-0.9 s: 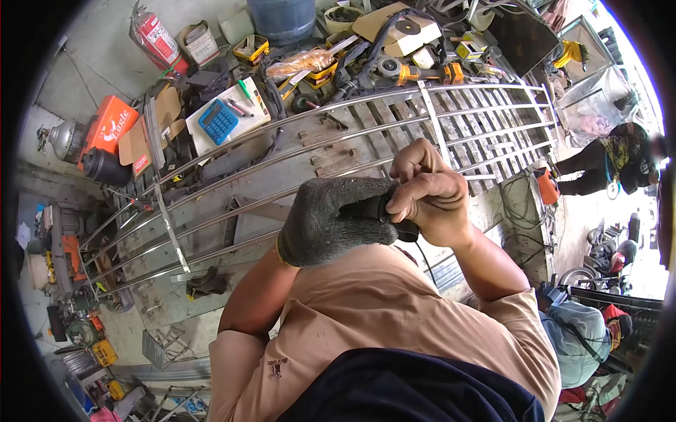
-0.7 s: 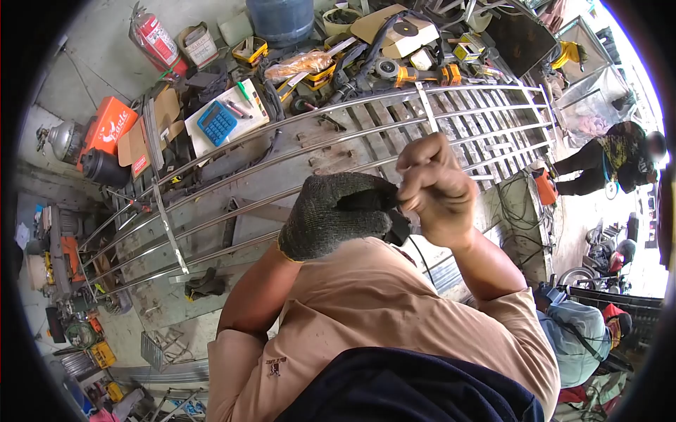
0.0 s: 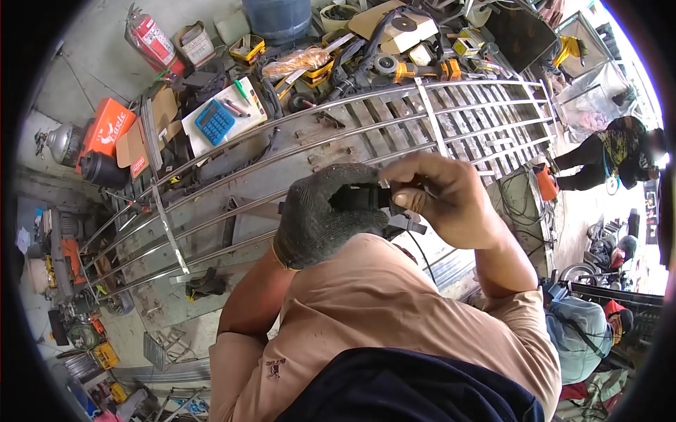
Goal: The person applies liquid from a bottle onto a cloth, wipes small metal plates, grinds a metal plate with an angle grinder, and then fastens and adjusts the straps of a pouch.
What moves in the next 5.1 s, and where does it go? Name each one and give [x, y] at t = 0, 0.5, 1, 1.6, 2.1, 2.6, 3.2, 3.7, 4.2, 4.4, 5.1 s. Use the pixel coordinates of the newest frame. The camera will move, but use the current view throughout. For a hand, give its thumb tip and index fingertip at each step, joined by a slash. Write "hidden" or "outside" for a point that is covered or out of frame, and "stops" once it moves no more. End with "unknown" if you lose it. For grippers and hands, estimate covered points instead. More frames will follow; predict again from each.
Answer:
black pouch with buckle strap: [384, 216] [387, 218] [382, 220] [383, 222] [386, 223] [375, 208] [362, 218] [390, 230] [440, 245] [469, 275] [521, 287]
left hand: [381, 218]/[375, 178] [378, 225]/[381, 192] [382, 208]/[368, 184] [367, 212]/[376, 202] [369, 212]/[368, 195] [350, 199]/[360, 182] [308, 194]/[318, 191] [326, 187]/[312, 186] [372, 127]/[397, 84] [465, 198]/[514, 153] [565, 194]/[605, 148]
right hand: [393, 199]/[393, 185] [386, 198]/[411, 180] [376, 185]/[402, 185] [382, 200]/[371, 181] [387, 202]/[385, 193] [373, 215]/[367, 178] [426, 187]/[427, 169] [461, 198]/[473, 167] [559, 191]/[588, 161] [565, 210]/[595, 183] [590, 226]/[607, 219]

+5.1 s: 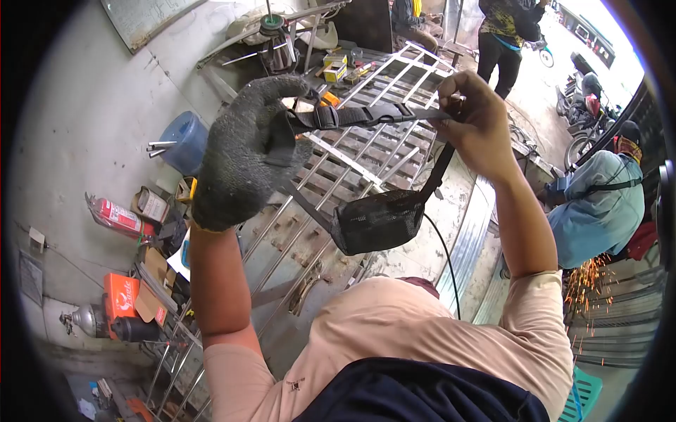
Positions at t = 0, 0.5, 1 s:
black pouch with buckle strap: [378, 220] [403, 229] [394, 240]
left hand: [308, 146]/[304, 89] [403, 153]/[384, 144] [451, 138]/[430, 129]
right hand: [433, 117]/[438, 94] [408, 125]/[408, 107] [465, 140]/[429, 119]

